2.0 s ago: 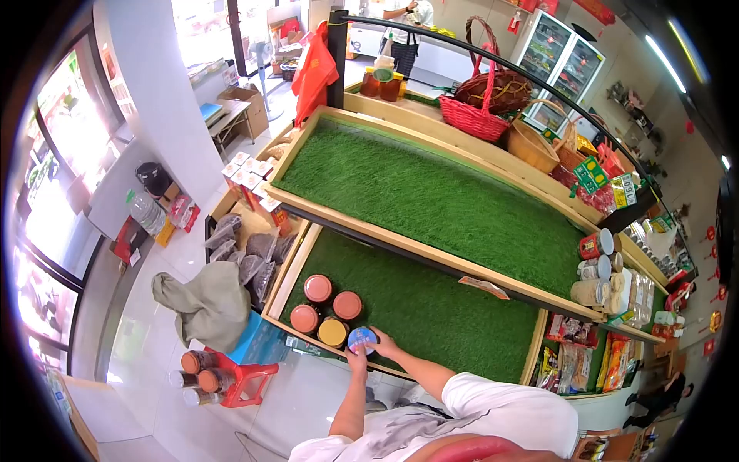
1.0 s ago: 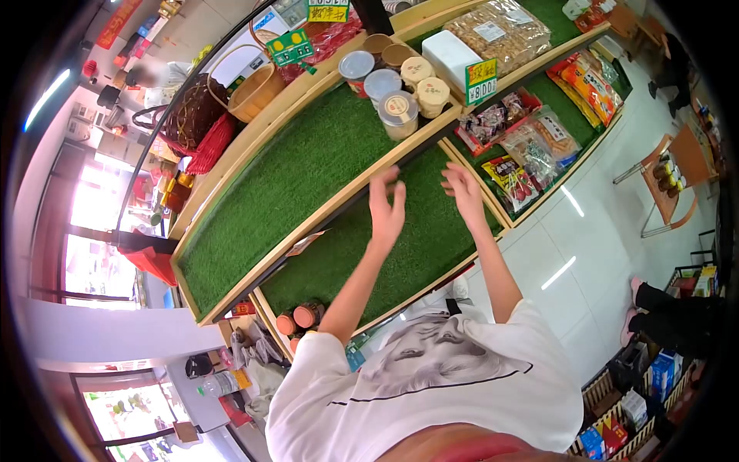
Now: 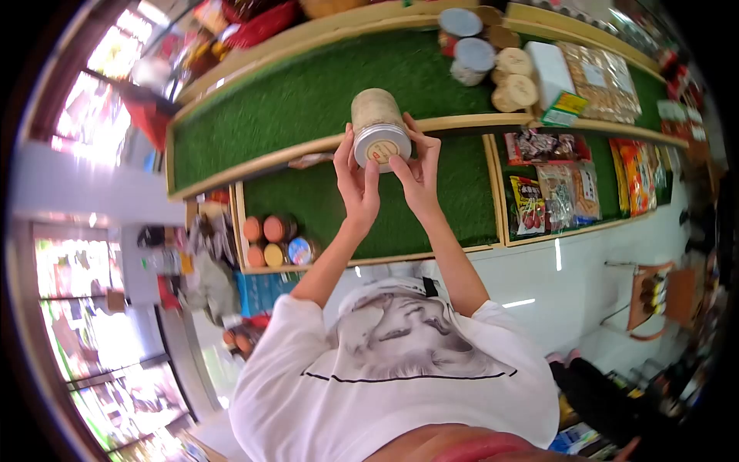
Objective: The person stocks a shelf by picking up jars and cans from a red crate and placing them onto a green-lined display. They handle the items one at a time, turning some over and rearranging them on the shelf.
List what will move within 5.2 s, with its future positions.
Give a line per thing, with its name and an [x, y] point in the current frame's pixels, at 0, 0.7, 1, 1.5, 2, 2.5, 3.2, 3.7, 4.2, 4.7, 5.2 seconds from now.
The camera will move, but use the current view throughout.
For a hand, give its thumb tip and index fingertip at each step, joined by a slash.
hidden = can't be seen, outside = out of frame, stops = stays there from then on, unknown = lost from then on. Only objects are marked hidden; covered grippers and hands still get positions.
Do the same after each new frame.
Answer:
pale jar with yellow sticker on silver lid: [379, 131] [295, 228] stops
clear jar with gray plastic lid: [471, 60] [471, 60] [471, 60] [471, 60] [471, 60] [471, 60] [469, 58] [432, 63] [378, 198] [362, 243] [331, 251]
left hand: [374, 160]/[351, 131] [292, 240]/[281, 236] [298, 242]/[283, 236] [309, 245]/[295, 234] [399, 201]/[400, 184] [512, 115]/[505, 93] [468, 58]/[459, 49] [418, 67]/[410, 67] [378, 210]/[362, 200] [361, 249]/[348, 247] [328, 256]/[322, 256]
right hand: [391, 157]/[409, 127] [291, 234]/[295, 216] [298, 232]/[301, 218] [322, 245]/[323, 232] [471, 224]/[472, 217] [529, 113]/[537, 102] [470, 73]/[486, 67] [448, 97]/[465, 73] [382, 223]/[398, 206] [365, 248]/[371, 231] [333, 253]/[332, 238]

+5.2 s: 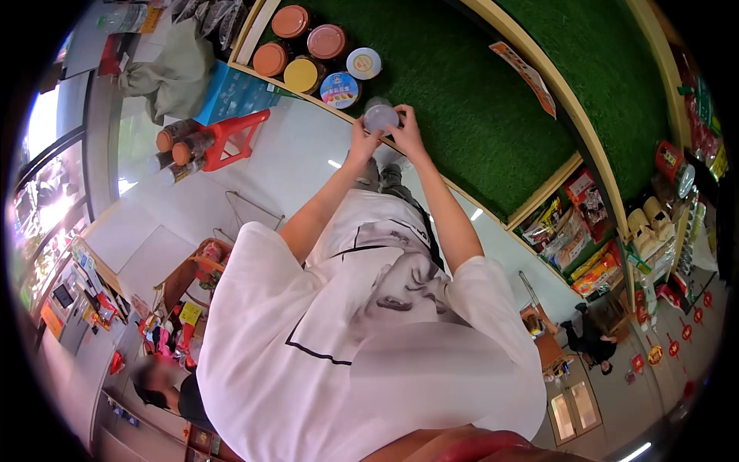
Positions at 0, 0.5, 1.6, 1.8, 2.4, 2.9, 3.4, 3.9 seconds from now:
clear jar with gray plastic lid: [380, 118] [366, 112] stops
red-labeled can with silver pull-tab lid: [676, 167] [676, 167] [676, 170] [677, 178] [460, 127] [395, 91] [387, 89] [387, 89]
left hand: [382, 130]/[367, 117] [363, 120]/[352, 105] [685, 178]/[684, 158] [683, 190]/[686, 173] [455, 162]/[439, 128] [392, 113]/[374, 89] [381, 116]/[370, 96] [572, 227]/[588, 223]
right hand: [385, 125]/[396, 108] [402, 147]/[412, 130] [672, 208]/[676, 203] [666, 213]/[679, 214] [469, 164]/[495, 145] [399, 90]/[408, 79] [409, 116]/[415, 99] [556, 219]/[561, 208]

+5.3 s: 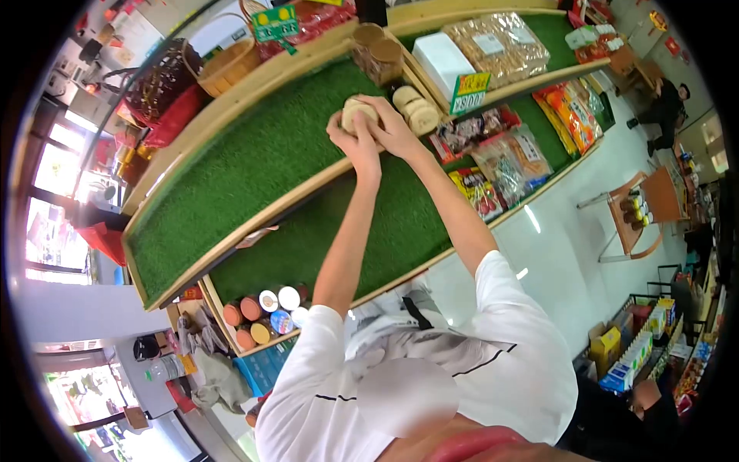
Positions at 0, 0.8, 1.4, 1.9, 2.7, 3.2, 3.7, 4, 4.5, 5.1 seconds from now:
dark jar with beige paper cover: [359, 115] [329, 280] [317, 311] [318, 311] [318, 311] [318, 311] [318, 311] [318, 311] [318, 311] hidden
dark jar with beige paper cover: [416, 110] [416, 110] [416, 110] [416, 110] [416, 110] [411, 110] [344, 176] [310, 275] [309, 294] [310, 298]
left hand: [356, 114]/[337, 114] [334, 282]/[321, 282] [314, 315]/[312, 311] [318, 319]/[308, 318] [331, 258]/[321, 249] [419, 123]/[403, 104] [365, 213]/[335, 194] [326, 293]/[305, 288] [310, 303]/[302, 298] [309, 309]/[298, 302]
right hand: [363, 120]/[360, 100] [335, 287]/[330, 271] [319, 314]/[314, 304] [320, 312]/[321, 295] [404, 205]/[405, 196] [426, 126]/[427, 107] [370, 211]/[369, 199] [327, 299]/[323, 288] [312, 302]/[310, 292] [310, 301]/[307, 293]

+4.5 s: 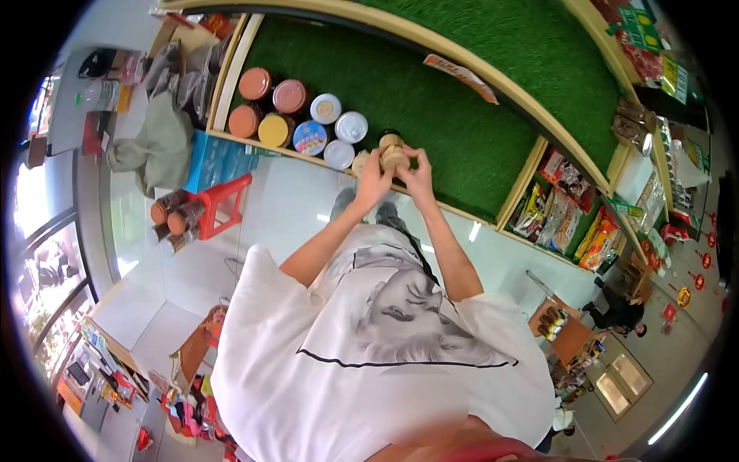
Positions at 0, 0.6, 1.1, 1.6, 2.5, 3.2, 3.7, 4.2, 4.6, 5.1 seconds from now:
dark jar with beige paper cover: [393, 152] [372, 148] stops
square jar with gold lid: [629, 129] [629, 129] [629, 129] [629, 129] [629, 129] [629, 129] [629, 129] [633, 135] [628, 137] [529, 185]
left hand: [393, 165]/[384, 150] [364, 159]/[359, 142] [366, 145]/[357, 133] [372, 169]/[365, 142] [374, 171]/[379, 146] [364, 168]/[368, 155] [513, 183]/[518, 184] [642, 157]/[643, 140] [640, 168]/[642, 151] [530, 241]/[535, 214]
right hand: [394, 165]/[401, 156] [372, 153]/[375, 143] [372, 146]/[389, 134] [401, 174]/[407, 166] [369, 185]/[366, 172] [390, 174]/[382, 176] [537, 196]/[538, 190] [651, 172]/[649, 164] [638, 171]/[643, 166] [537, 216]/[545, 216]

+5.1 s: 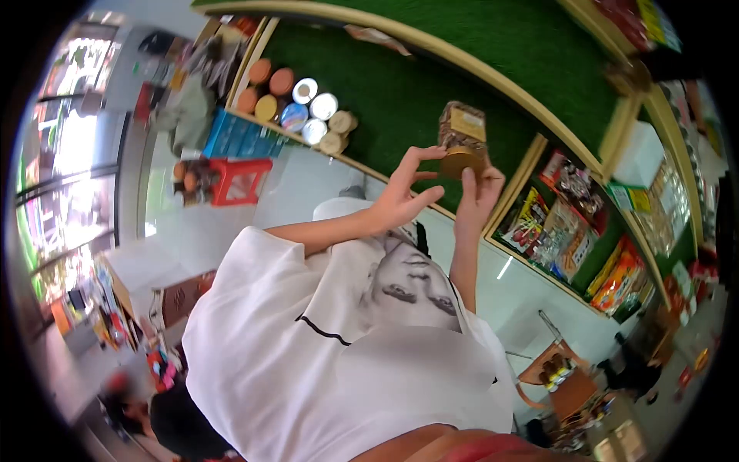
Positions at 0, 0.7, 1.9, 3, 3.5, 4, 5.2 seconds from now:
square jar with gold lid: [463, 141] [359, 154] stops
square jar with gold lid: [627, 76] [627, 76] [628, 74] [386, 158] [383, 137] [370, 136] [562, 150]
left hand: [439, 188]/[442, 152] [355, 167]/[348, 148] [631, 91]/[633, 68] [373, 182]/[372, 159] [369, 138]/[368, 118] [353, 141]/[354, 127] [526, 168]/[567, 149]
right hand: [467, 171]/[481, 173] [361, 156]/[369, 157] [655, 96]/[659, 99] [390, 166]/[404, 164] [380, 129]/[389, 133] [373, 132]/[380, 134] [559, 160]/[592, 178]

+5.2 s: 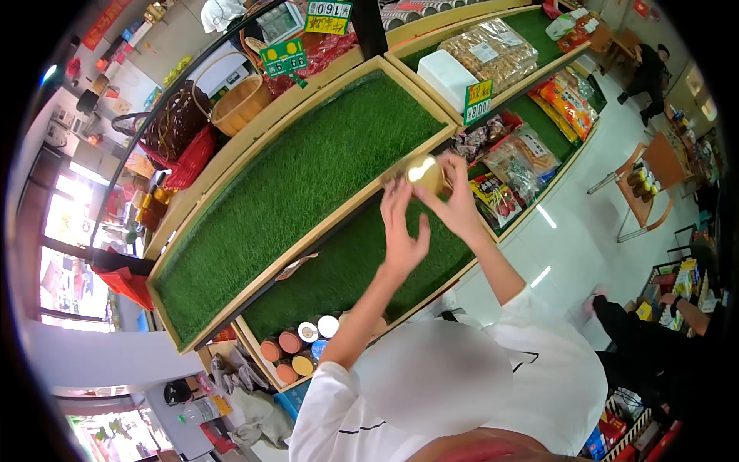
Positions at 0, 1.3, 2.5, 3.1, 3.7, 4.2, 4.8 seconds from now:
square jar with gold lid: [379, 326] [379, 326] [377, 319] [437, 186] [435, 113] [446, 121] [436, 111]
square jar with gold lid: [418, 174] [395, 89] [395, 89] [395, 89] [395, 89] [394, 82] [402, 95]
left hand: [420, 216]/[408, 184] [397, 127]/[376, 106] [379, 327]/[371, 325] [447, 228]/[438, 205] [431, 141]/[415, 113] [392, 86]/[379, 78] [387, 85]/[397, 94]
right hand: [418, 189]/[439, 161] [405, 113]/[423, 82] [378, 322]/[388, 318] [448, 207]/[458, 186] [438, 133]/[458, 100] [440, 149]/[463, 113] [428, 145]/[447, 105]

